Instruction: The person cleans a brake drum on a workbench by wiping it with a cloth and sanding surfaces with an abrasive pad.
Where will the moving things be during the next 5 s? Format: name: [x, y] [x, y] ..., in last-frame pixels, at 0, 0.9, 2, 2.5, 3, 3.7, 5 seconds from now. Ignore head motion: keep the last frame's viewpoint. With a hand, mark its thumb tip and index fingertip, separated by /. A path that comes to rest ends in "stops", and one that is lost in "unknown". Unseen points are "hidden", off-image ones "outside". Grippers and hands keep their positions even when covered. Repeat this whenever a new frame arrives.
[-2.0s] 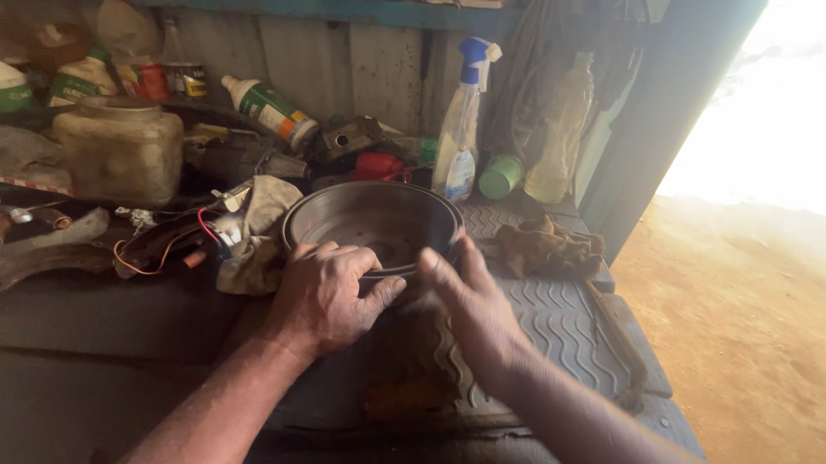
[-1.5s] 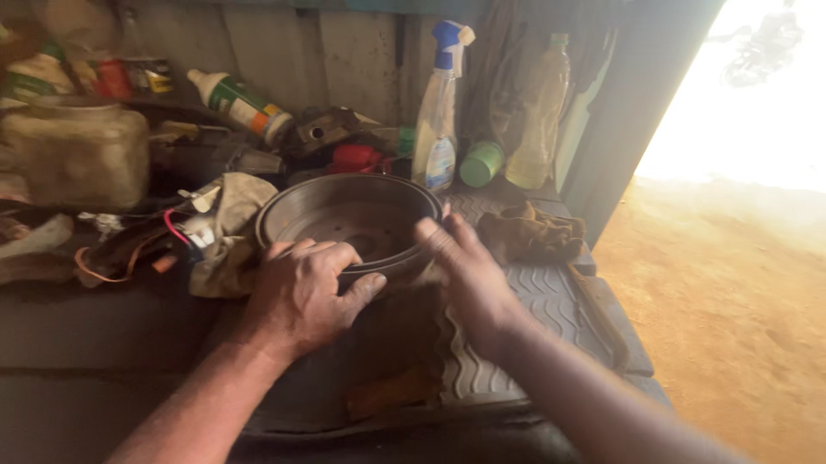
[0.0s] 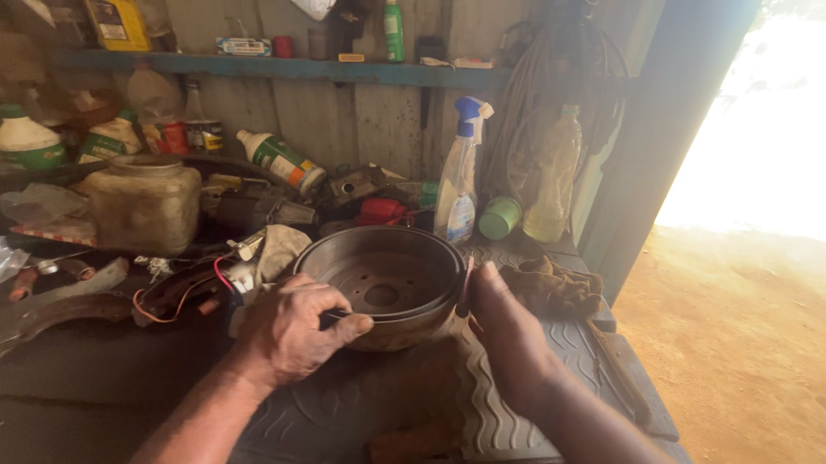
folded reddish-brown abrasive pad: [466, 284] [463, 279] [461, 280] [461, 267] [447, 304] [442, 312] [470, 274]
left hand: [373, 324]/[346, 313] [417, 325]/[373, 328] [419, 328]/[379, 334] [413, 328]/[378, 332] [406, 330]/[384, 326] [405, 333]/[395, 317] [415, 335]/[387, 337]
right hand: [492, 272]/[452, 270] [441, 301]/[468, 268] [442, 304]/[466, 276] [446, 284]/[445, 265] [409, 335]/[454, 280] [394, 335]/[458, 282] [445, 282]/[470, 280]

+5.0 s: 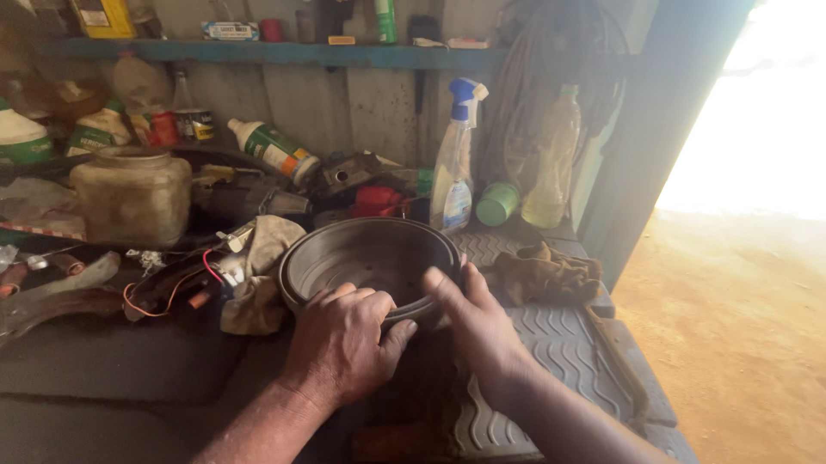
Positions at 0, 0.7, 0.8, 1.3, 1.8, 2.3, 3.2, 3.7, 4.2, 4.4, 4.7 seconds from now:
folded reddish-brown abrasive pad: [462, 266] [459, 255] [445, 296] [457, 252] [461, 264] [510, 247] [493, 263] [462, 306] [463, 309] [460, 309] [455, 316]
left hand: [407, 330]/[378, 332] [402, 339]/[375, 332] [396, 333]/[378, 329] [403, 340]/[376, 329] [398, 322]/[383, 296] [381, 310]/[359, 302] [391, 330]/[351, 327] [402, 329]/[354, 334] stops
right hand: [436, 275]/[463, 271] [437, 272]/[459, 259] [389, 333]/[454, 258] [425, 275]/[454, 252] [492, 272]/[486, 250] [536, 255]/[527, 230] [506, 273]/[510, 265] [466, 304]/[474, 297] [469, 301]/[480, 293] [462, 302]/[476, 299] [450, 299]/[461, 310]

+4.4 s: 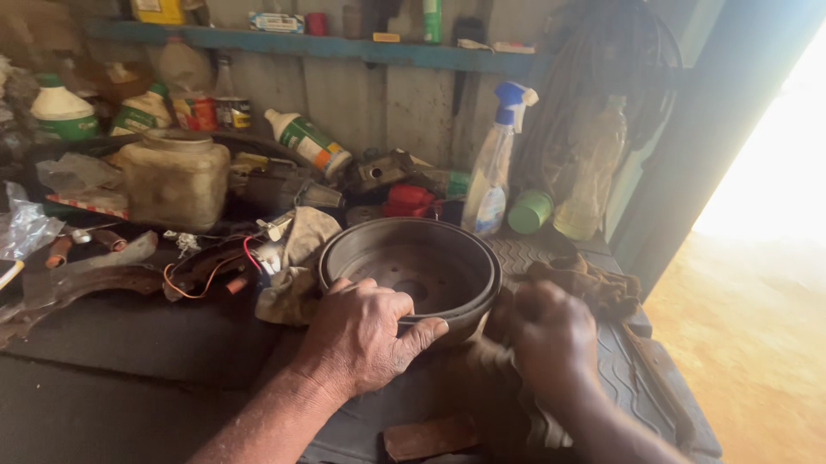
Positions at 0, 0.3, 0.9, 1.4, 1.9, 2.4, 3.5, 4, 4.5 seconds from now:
left hand: [445, 325]/[398, 328] [445, 325]/[403, 326] [444, 325]/[396, 328] [431, 325]/[402, 322] [418, 334]/[397, 315] [419, 333]/[396, 311] [425, 338]/[381, 327] [424, 342]/[373, 335] [428, 335]/[381, 325]
right hand: [503, 305]/[516, 304] [493, 302]/[502, 314] [498, 299]/[506, 299] [490, 317]/[499, 304] [502, 311]/[507, 302] [505, 300]/[517, 299] [501, 294]/[503, 294] [486, 313]/[492, 312] [491, 297]/[498, 291]

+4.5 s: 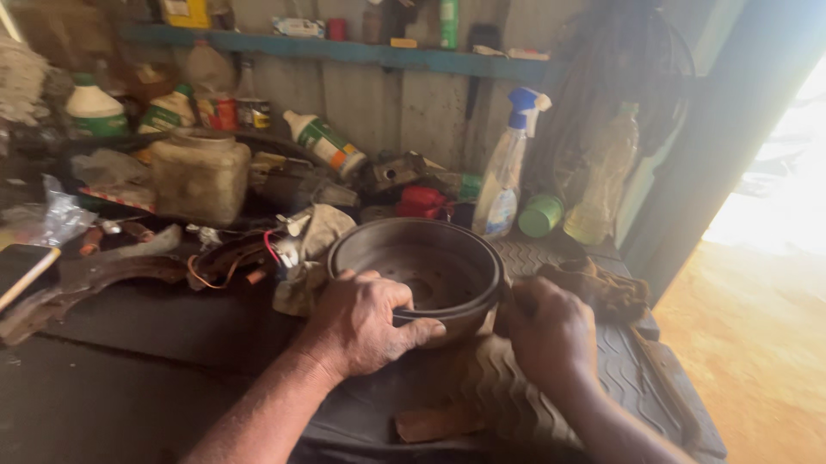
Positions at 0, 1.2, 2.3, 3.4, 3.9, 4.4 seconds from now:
folded reddish-brown abrasive pad: [505, 311] [506, 306] [504, 319] [524, 305] [513, 310] [504, 322]
left hand: [442, 330]/[396, 319] [437, 327]/[406, 321] [440, 329]/[413, 318] [417, 332]/[380, 306] [445, 338]/[391, 328] [447, 334]/[405, 319]
right hand: [504, 296]/[511, 291] [507, 298]/[511, 297] [503, 315]/[504, 310] [520, 300]/[526, 288] [506, 300]/[512, 291] [498, 307]/[508, 307]

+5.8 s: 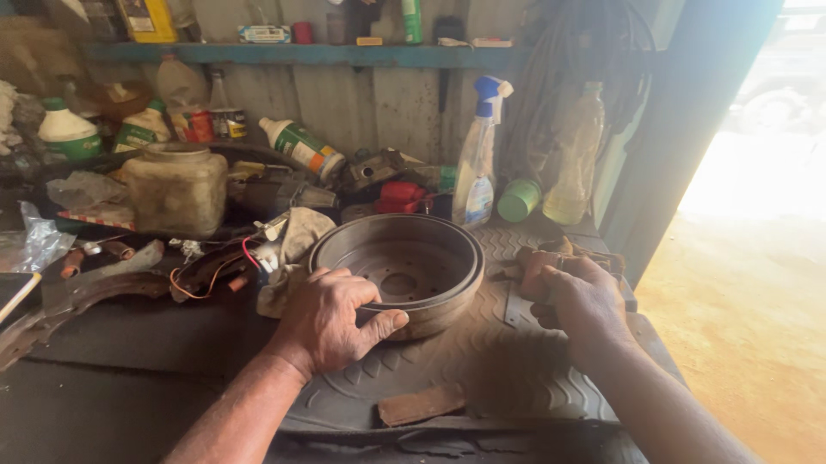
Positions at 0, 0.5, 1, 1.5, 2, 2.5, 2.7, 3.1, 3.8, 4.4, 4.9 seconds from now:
round metal brake drum: [396, 275] [393, 277] [392, 271] [411, 222] [452, 263] [452, 313] [453, 310] [442, 308] [426, 293] [418, 296] [429, 302]
folded reddish-brown abrasive pad: [536, 273] hidden hidden hidden hidden [581, 273] [581, 273] [547, 268] [539, 303] [502, 320] [526, 294]
left hand: [407, 321]/[369, 319] [402, 310]/[369, 312] [298, 235]/[307, 238] [309, 232]/[315, 228] [375, 251]/[371, 240] [388, 273]/[366, 244] [387, 271]/[370, 249] [408, 270]/[372, 248] [358, 263]/[354, 249] [371, 269]/[351, 241] [386, 270]/[365, 241]
right hand: [549, 270]/[542, 268] [489, 296]/[449, 256] [346, 339]/[361, 309] [385, 193]/[390, 189] [541, 238]/[522, 251] [515, 345]/[559, 364] [598, 287]/[587, 299] [542, 270]/[546, 264] [534, 295]/[532, 283] [515, 309]/[518, 299] [530, 284]/[527, 277]

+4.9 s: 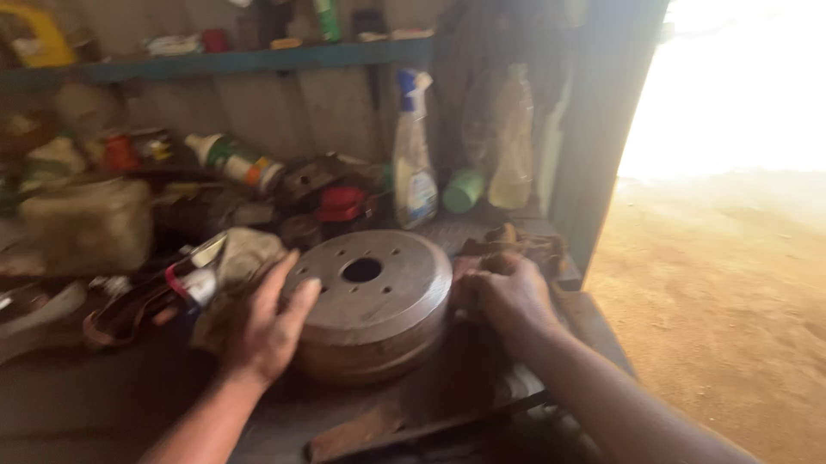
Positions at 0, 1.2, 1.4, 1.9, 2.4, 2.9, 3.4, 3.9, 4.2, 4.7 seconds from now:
round metal brake drum: [368, 304] [360, 306] [357, 305] [340, 294] [342, 293] [331, 300] [330, 303] [344, 299] stops
folded reddish-brown abrasive pad: [465, 282] [458, 294] [455, 302] [440, 285] [421, 302] [426, 282] [413, 318] [436, 279] [421, 294] [422, 297]
left hand: [313, 278]/[295, 249] [416, 333]/[373, 269] [386, 339]/[352, 282] [338, 325]/[316, 273] [370, 296]/[352, 257] [379, 290]/[360, 261] [371, 294]/[357, 265] [320, 272]/[309, 257] [318, 279]/[309, 264] [324, 281]/[314, 267]
right hand: [466, 273]/[464, 265] [456, 294]/[471, 291] [457, 305]/[463, 300] [440, 286]/[451, 290] [420, 316]/[425, 300] [430, 296]/[424, 299] [417, 312]/[416, 321] [448, 284]/[440, 278] [420, 304]/[424, 302] [420, 301]/[426, 301]

